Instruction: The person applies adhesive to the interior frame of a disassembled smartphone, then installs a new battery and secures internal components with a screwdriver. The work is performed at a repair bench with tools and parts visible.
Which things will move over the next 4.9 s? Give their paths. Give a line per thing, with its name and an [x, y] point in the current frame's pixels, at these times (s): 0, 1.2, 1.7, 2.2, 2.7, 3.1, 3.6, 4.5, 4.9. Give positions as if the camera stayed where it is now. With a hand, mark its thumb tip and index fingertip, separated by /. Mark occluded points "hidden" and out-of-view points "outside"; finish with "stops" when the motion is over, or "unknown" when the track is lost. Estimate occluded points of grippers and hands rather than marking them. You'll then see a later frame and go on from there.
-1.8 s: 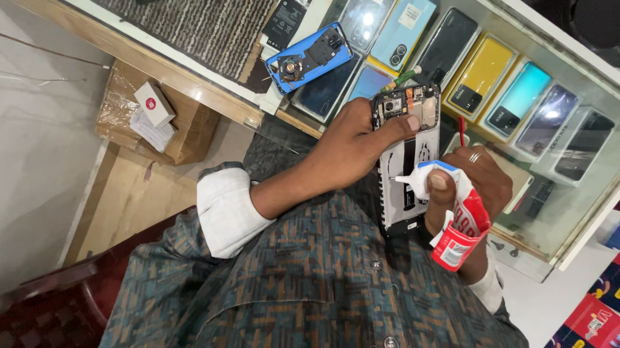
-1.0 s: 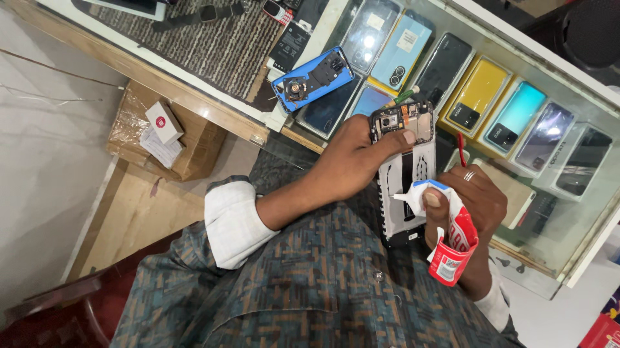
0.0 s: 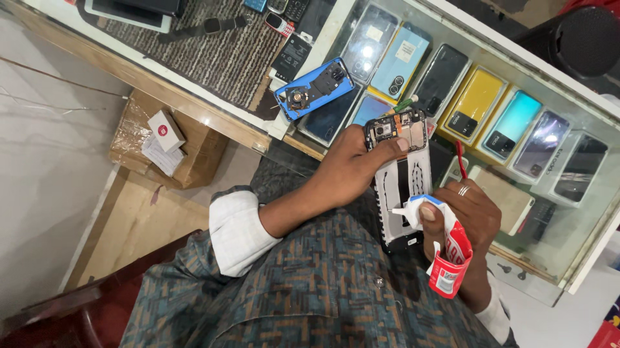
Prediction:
disassembled smartphone: [400, 179] [376, 181] [396, 144] [380, 168] [373, 163] [368, 167] [337, 157] [301, 149] [295, 147]
red and white adhesive tube: [450, 235] [436, 200] [461, 186] [439, 194] [431, 191] [431, 196] [407, 186] [410, 208] [375, 191]
left hand: [404, 142]/[389, 164] [363, 151]/[373, 146] [422, 282]/[439, 269] outside/[444, 337] [388, 339]/[415, 318] [358, 336]/[387, 309] [275, 101]/[310, 75] [253, 105]/[323, 103] [244, 106]/[320, 101]
right hand: [424, 197]/[430, 207] [418, 187]/[404, 188] [441, 178]/[425, 177] [433, 179]/[417, 178] [423, 177]/[408, 174] [420, 183]/[404, 180] [393, 173]/[379, 168] [392, 190]/[379, 180] [353, 174]/[352, 170]

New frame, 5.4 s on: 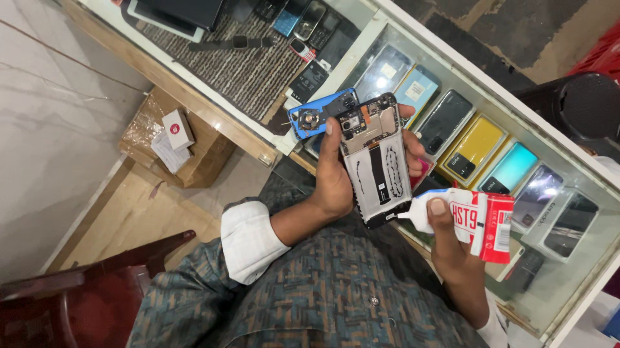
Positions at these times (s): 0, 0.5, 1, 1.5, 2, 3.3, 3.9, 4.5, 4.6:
disassembled smartphone: [374, 160] [366, 156] [373, 161] [382, 161] [393, 166] [398, 173] [395, 166] stops
red and white adhesive tube: [461, 217] [473, 212] [575, 223] [468, 228] [452, 228] [451, 237] [435, 236] [483, 247] [511, 238]
left hand: [322, 119]/[407, 116] [304, 100]/[397, 106] [320, 91]/[408, 104] [334, 104]/[421, 112] [345, 110]/[425, 116] [348, 118]/[430, 124] [348, 116]/[426, 121] [349, 111]/[428, 114] [342, 112]/[420, 110]
right hand: [439, 204]/[434, 208] [453, 203]/[452, 203] [568, 206]/[547, 204] [439, 198]/[433, 205] [428, 200]/[428, 205] [428, 199]/[433, 210] [420, 203]/[431, 209] [468, 209]/[438, 201] [484, 207]/[449, 194]

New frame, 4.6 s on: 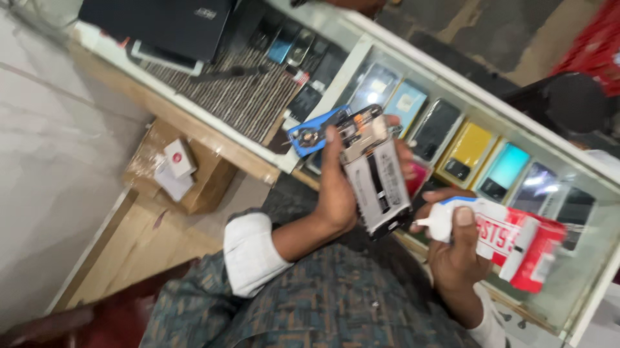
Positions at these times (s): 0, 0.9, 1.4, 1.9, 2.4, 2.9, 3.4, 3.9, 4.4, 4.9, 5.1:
disassembled smartphone: [375, 171] [345, 162] [349, 167] [346, 158] [342, 154] [343, 154] [341, 152] [341, 155] [335, 161] [334, 161] [338, 156]
red and white adhesive tube: [494, 235] [498, 209] [467, 203] [426, 215] [408, 215] [409, 215] [406, 217] [400, 226] [432, 185] [433, 184] [447, 186]
left hand: [322, 127]/[395, 121] [294, 119]/[368, 113] [299, 122]/[376, 113] [296, 119]/[372, 116] [292, 116]/[368, 110] [292, 113]/[370, 110] [291, 112]/[368, 108] [290, 113]/[366, 109] [289, 117]/[356, 112] [295, 114]/[355, 115] [302, 109]/[361, 112]
right hand: [465, 207]/[433, 198] [484, 191]/[437, 222] [451, 189]/[434, 198] [406, 194]/[397, 199] [379, 187]/[394, 204] [378, 186]/[390, 198] [376, 188]/[385, 202] [377, 195]/[389, 202] [465, 183]/[407, 167] [453, 174]/[412, 166] [467, 176]/[426, 164]

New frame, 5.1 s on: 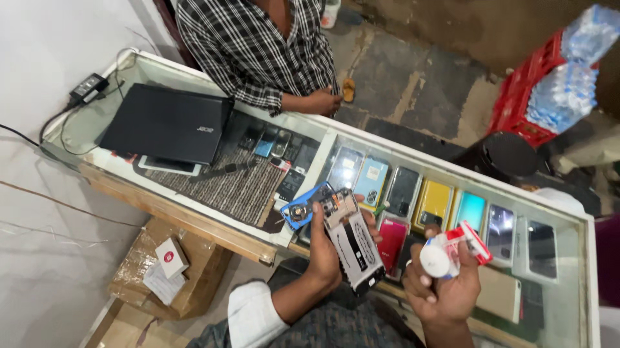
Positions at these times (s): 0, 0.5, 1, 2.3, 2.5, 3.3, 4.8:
disassembled smartphone: [352, 240] [329, 233] [324, 251] [364, 250] [349, 235] [347, 240] [361, 246]
red and white adhesive tube: [453, 251] [419, 237] [433, 269] [506, 266] [452, 241] [486, 257] [498, 258]
left hand: [314, 204]/[362, 199] [292, 194]/[342, 191] [291, 206]/[341, 212] [323, 207]/[374, 204] [310, 191]/[361, 192] [305, 200]/[356, 194] [322, 203]/[374, 203]
right hand: [467, 240]/[429, 235] [421, 230]/[391, 227] [435, 262]/[400, 244] [502, 249]/[480, 237] [454, 229]/[422, 222] [481, 244]/[445, 235] [495, 242]/[455, 223]

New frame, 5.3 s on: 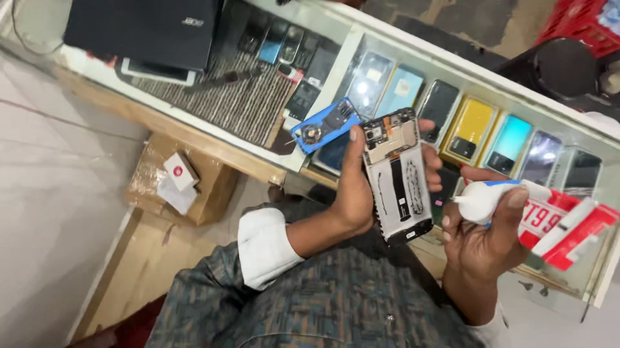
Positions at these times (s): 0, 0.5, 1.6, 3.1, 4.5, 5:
disassembled smartphone: [395, 176] [380, 178] [393, 176] [389, 174] [387, 170] [386, 170]
red and white adhesive tube: [535, 217] [459, 213] [451, 212] [448, 212] [437, 212] [436, 214]
left hand: [347, 127]/[424, 130] [330, 144]/[409, 133] [343, 138]/[425, 131] [336, 135]/[420, 126] [335, 130]/[418, 119] [332, 132]/[416, 120]
right hand: [526, 196]/[467, 180] [444, 201]/[414, 172] [441, 193]/[421, 165] [436, 194]/[420, 169] [423, 195]/[429, 199] [424, 195]/[427, 201]

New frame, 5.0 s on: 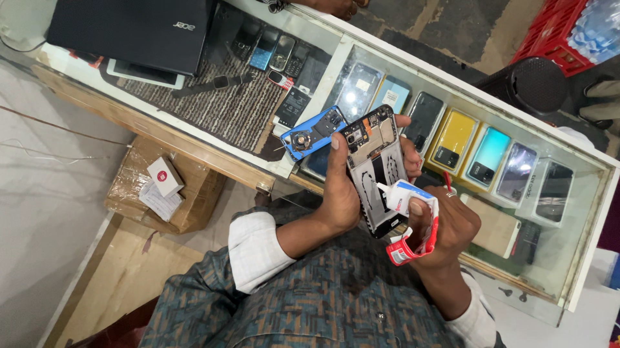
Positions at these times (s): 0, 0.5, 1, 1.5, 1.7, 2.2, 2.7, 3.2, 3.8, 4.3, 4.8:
red and white adhesive tube: [424, 213] [422, 217] [423, 220] [422, 223] [422, 226] [422, 230] [419, 234] [427, 246] [434, 255] [433, 259] [428, 259]
left hand: [327, 133]/[405, 124] [324, 133]/[404, 124] [321, 128]/[402, 121] [320, 128]/[401, 121] [319, 127]/[399, 122] [317, 126]/[397, 121] [316, 126]/[393, 121] [321, 121]/[405, 119] [328, 120]/[416, 119] stops
right hand: [413, 194]/[416, 201] [413, 198]/[416, 205] [415, 199]/[417, 210] [414, 203]/[416, 210] [414, 205]/[417, 216] [415, 207]/[418, 223] [414, 213]/[416, 223] [425, 224]/[425, 236] [433, 234]/[431, 247] [429, 238]/[429, 249] [421, 238]/[425, 248]

